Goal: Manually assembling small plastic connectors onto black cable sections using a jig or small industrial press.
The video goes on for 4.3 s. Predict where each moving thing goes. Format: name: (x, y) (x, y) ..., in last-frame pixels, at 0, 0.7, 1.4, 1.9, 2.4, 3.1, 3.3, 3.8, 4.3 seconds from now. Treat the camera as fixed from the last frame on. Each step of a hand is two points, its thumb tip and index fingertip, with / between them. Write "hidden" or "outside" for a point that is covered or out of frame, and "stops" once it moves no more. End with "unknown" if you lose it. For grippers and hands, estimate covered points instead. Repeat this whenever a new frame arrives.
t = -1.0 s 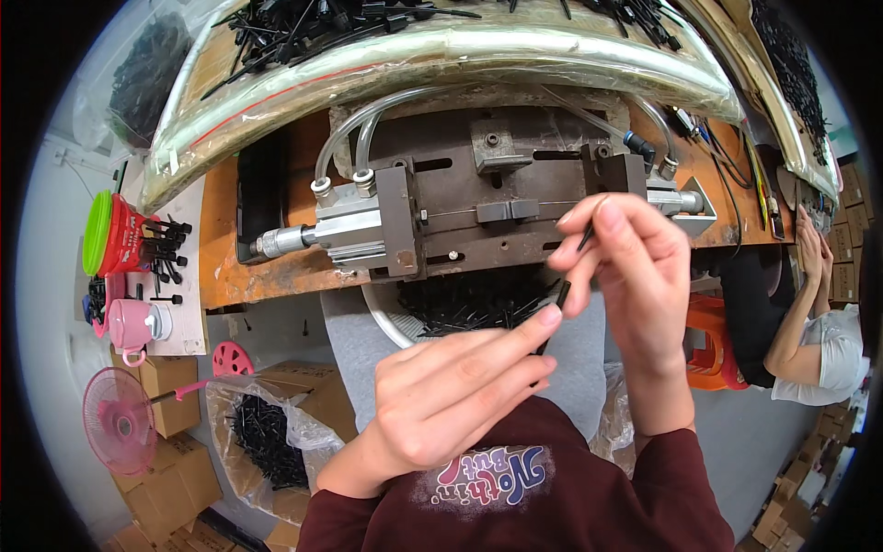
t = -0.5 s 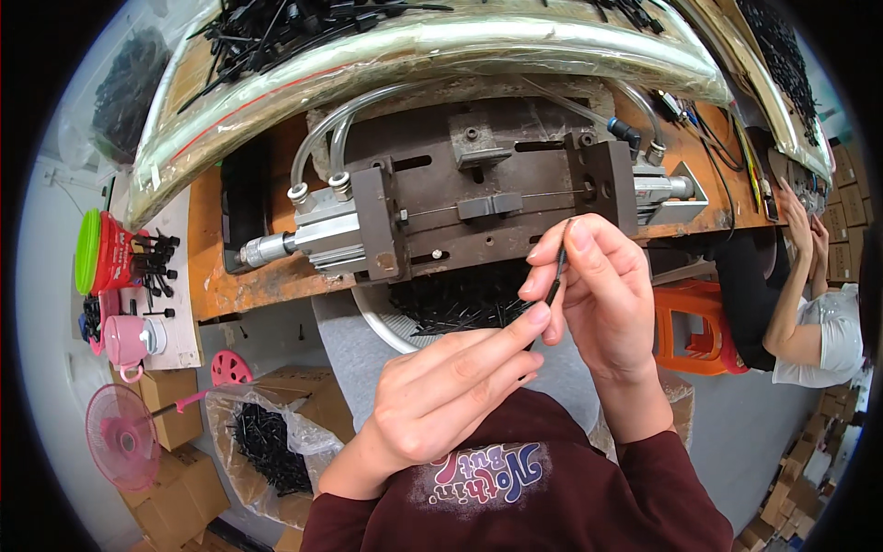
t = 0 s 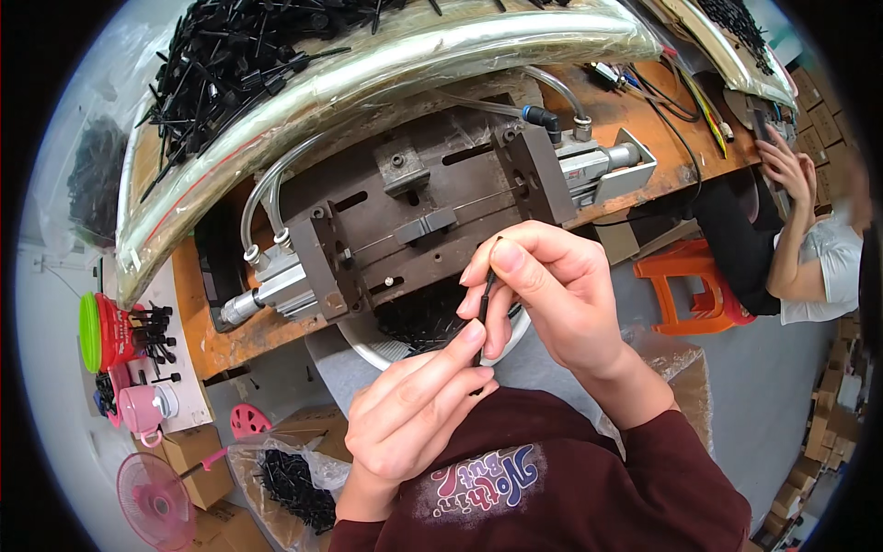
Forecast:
black plastic stem with connector: (484, 305) (491, 326) (430, 217) (425, 214) (473, 271) hidden hidden hidden hidden
left hand: (479, 379)/(476, 359) (486, 395)/(481, 372) (461, 298)/(453, 274) (458, 295)/(448, 274) (490, 356)/(484, 332) (504, 381)/(498, 347) (495, 378)/(493, 353) (480, 383)/(484, 361) (471, 408)/(469, 386)
right hand: (502, 248)/(467, 278) (502, 274)/(471, 299) (652, 503)/(660, 479) outside outside (500, 370)/(482, 323) (413, 34)/outside outside (376, 5)/outside

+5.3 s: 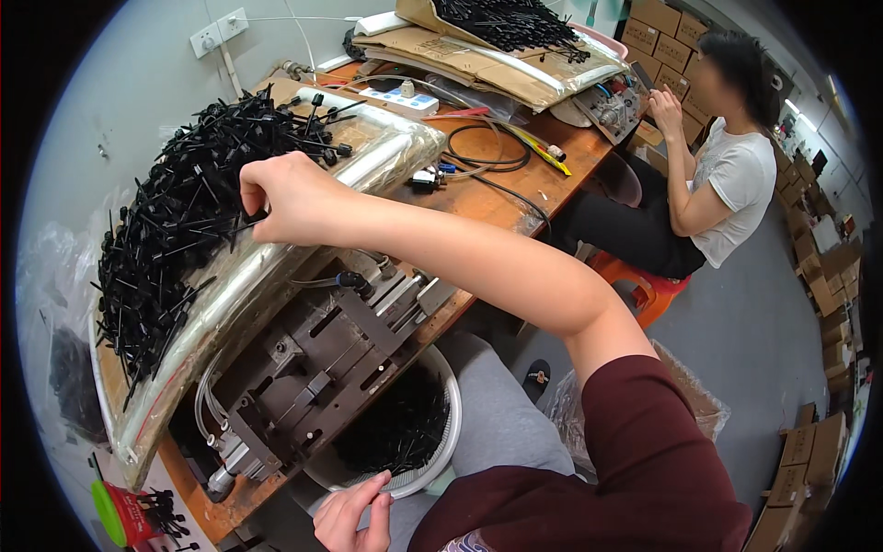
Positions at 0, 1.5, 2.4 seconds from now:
black plastic stem with connector: hidden (251, 174) (318, 379)
small bunch of black plastic stems: (251, 218) (328, 171) (374, 342)
left hand: (379, 490)/(378, 477) (348, 465)/(323, 431) (362, 436)/(349, 420)
right hand: (258, 229)/(256, 207) (280, 191)/(269, 178) (387, 357)/(375, 351)

